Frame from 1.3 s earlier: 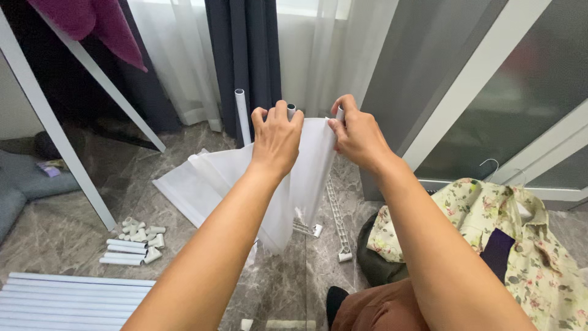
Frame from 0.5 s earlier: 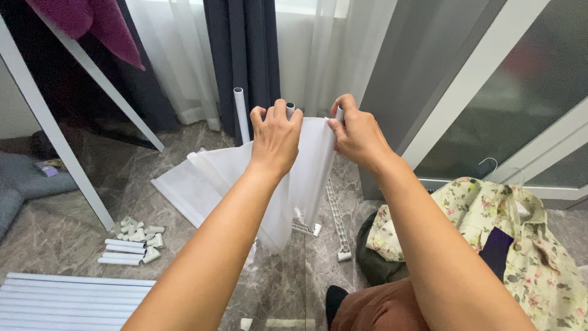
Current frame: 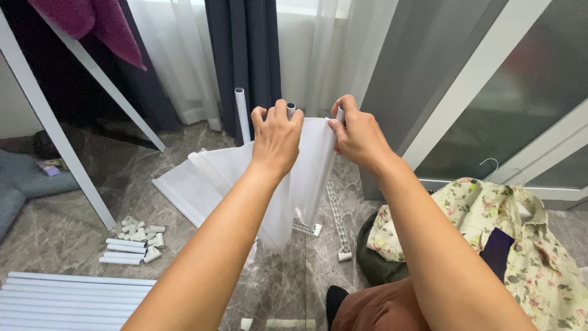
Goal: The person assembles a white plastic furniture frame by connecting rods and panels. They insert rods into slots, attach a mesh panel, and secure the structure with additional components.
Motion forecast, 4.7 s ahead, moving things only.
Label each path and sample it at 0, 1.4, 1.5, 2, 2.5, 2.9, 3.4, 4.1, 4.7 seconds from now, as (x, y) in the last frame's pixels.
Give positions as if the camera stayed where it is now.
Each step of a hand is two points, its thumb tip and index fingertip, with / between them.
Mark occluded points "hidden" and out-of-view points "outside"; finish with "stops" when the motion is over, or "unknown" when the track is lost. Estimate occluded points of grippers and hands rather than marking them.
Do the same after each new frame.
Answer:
white fabric shelf panel with rods and end bar: (296, 184) (292, 190) (291, 187) (276, 184) (280, 180) (280, 184) (275, 199) (276, 206) (358, 200)
left hand: (286, 130)/(296, 120) (289, 132)/(299, 121) (286, 132)/(300, 118) (232, 147)/(240, 140) (240, 119)/(243, 124) (237, 138)/(239, 139) (232, 157)/(228, 152) (194, 191)/(178, 159) (165, 279)/(166, 272)
right hand: (331, 120)/(337, 114) (336, 119)/(343, 125) (334, 120)/(341, 125) (338, 125)/(339, 125) (346, 133)/(335, 128) (352, 115)/(344, 114) (241, 153)/(225, 122) (201, 178)/(179, 156) (170, 277)/(171, 278)

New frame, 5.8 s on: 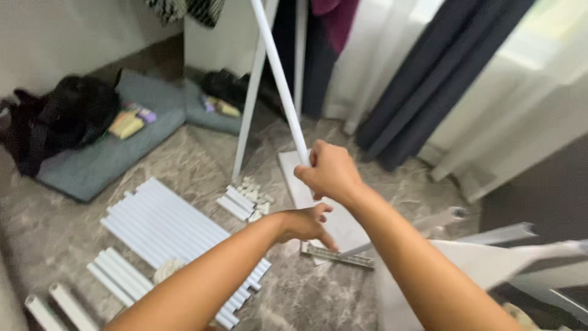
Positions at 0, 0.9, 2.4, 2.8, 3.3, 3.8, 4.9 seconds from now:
white fabric shelf panel with rods and end bar: (455, 267) (381, 209) (377, 206) (378, 204) (378, 204) (380, 203) (382, 215)
long white rod: (283, 87) outside outside (571, 50) (559, 78) (496, 123) (426, 219)
left hand: (331, 248)/(327, 211) (384, 180)/(387, 170) (394, 181)/(387, 174) (392, 180)/(386, 173) (388, 181)/(385, 174) (385, 182)/(384, 173) (384, 178)/(382, 168)
right hand: (303, 170)/(318, 169) (430, 119)/(446, 101) (419, 134)/(420, 135) (419, 130)/(423, 136) (451, 113)/(455, 104) (439, 111)/(446, 106) (400, 139)/(413, 118)

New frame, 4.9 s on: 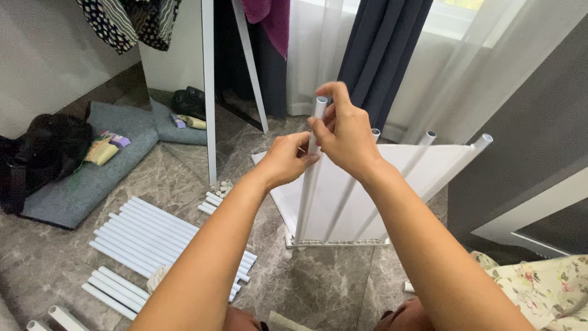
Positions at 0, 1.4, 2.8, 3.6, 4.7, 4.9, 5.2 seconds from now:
white fabric shelf panel with rods and end bar: (354, 198) (350, 197) (348, 196) (348, 197) (388, 195) (366, 186) (392, 180)
long white rod: (310, 175) (306, 185) (305, 184) (304, 186) (303, 178) stops
left hand: (318, 157)/(317, 149) (317, 153)/(315, 145) (317, 154)/(313, 147) (312, 159)/(311, 150) (371, 154)/(380, 135) (427, 190)/(440, 176) (446, 198)/(461, 179)
right hand: (312, 118)/(321, 98) (309, 125)/(317, 115) (309, 127)/(317, 115) (308, 123)/(311, 115) (399, 118)/(394, 109) (474, 127)/(470, 124) (474, 149)/(476, 144)

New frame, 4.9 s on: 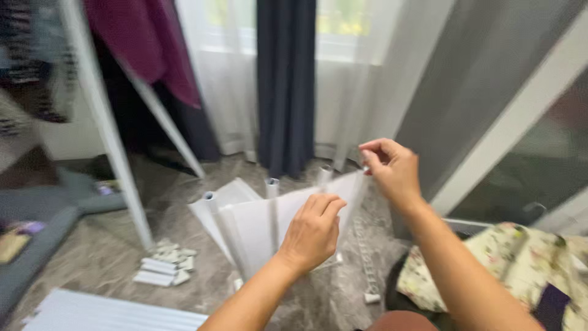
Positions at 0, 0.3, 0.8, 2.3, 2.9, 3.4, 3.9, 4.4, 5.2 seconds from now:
white fabric shelf panel with rods and end bar: (280, 230) (307, 215) (306, 233) (301, 255) (287, 258) (287, 250) (289, 245) (251, 188) (203, 174)
long white rod: (227, 241) (227, 241) (227, 241) (227, 241) (227, 241) (238, 257) (243, 248) (240, 137) (247, 122)
white plastic ribbed end bar: (366, 260) (366, 260) (366, 260) (304, 107) (314, 160) (275, 97) (231, 126) (390, 87) (334, 223)
left hand: (336, 219)/(343, 203) (363, 216)/(370, 195) (366, 235)/(376, 215) (296, 213)/(292, 203) (268, 211)/(235, 185) (245, 203)/(218, 200) (253, 202)/(229, 197) (116, 231)/(114, 249) (118, 144)/(91, 148)
right hand: (363, 148)/(360, 145) (372, 166)/(372, 161) (370, 228)/(373, 227) (343, 138)/(344, 124) (334, 168)/(333, 151) (307, 158)/(320, 146) (265, 173)/(276, 174) (359, 110)/(359, 117) (327, 226)/(337, 226)

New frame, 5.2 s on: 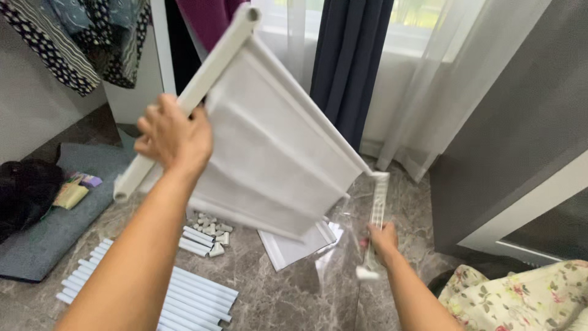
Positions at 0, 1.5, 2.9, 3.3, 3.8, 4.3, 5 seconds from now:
white fabric shelf panel with rods and end bar: (266, 147) (325, 166) (345, 176) (345, 178) (344, 183) (342, 182) (339, 182)
long white rod: (311, 106) (373, 146) (402, 179) (399, 178) (398, 181) (396, 180) (393, 180)
white plastic ribbed end bar: (376, 221) (347, 268) (320, 250) stops
left hand: (201, 107)/(179, 107) (330, 127)/(321, 109) (285, 162)/(283, 155) (288, 156)/(287, 151) (288, 161)/(286, 157) stops
right hand: (365, 224)/(375, 226) (333, 270)/(359, 276) (412, 160)/(422, 153) (414, 156)/(421, 147) (412, 158)/(419, 150) stops

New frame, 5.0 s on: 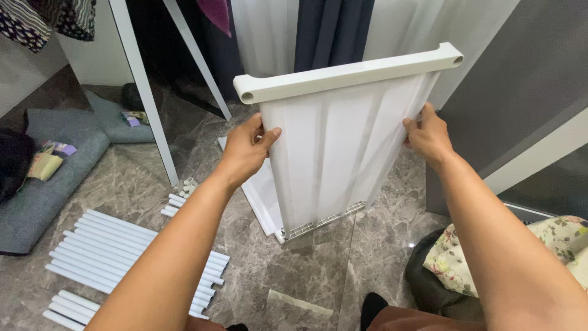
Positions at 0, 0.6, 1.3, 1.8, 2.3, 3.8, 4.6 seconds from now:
white fabric shelf panel with rods and end bar: (336, 147) (332, 147) (332, 148) (341, 144) (345, 146) (348, 147) (342, 137)
long white rod: (401, 140) (398, 143) (400, 144) (409, 140) (406, 139) (412, 143) (431, 126)
left hand: (279, 128)/(277, 121) (273, 129)/(270, 117) (273, 130)/(268, 125) (305, 124)/(284, 87) (377, 88)/(378, 56) (387, 92)/(394, 64) (388, 88)/(398, 62)
right hand: (406, 120)/(415, 108) (402, 126)/(409, 115) (402, 126)/(409, 116) (407, 127)/(414, 115) (403, 126)/(409, 116) (411, 130)/(416, 121) (366, 166)/(370, 166)

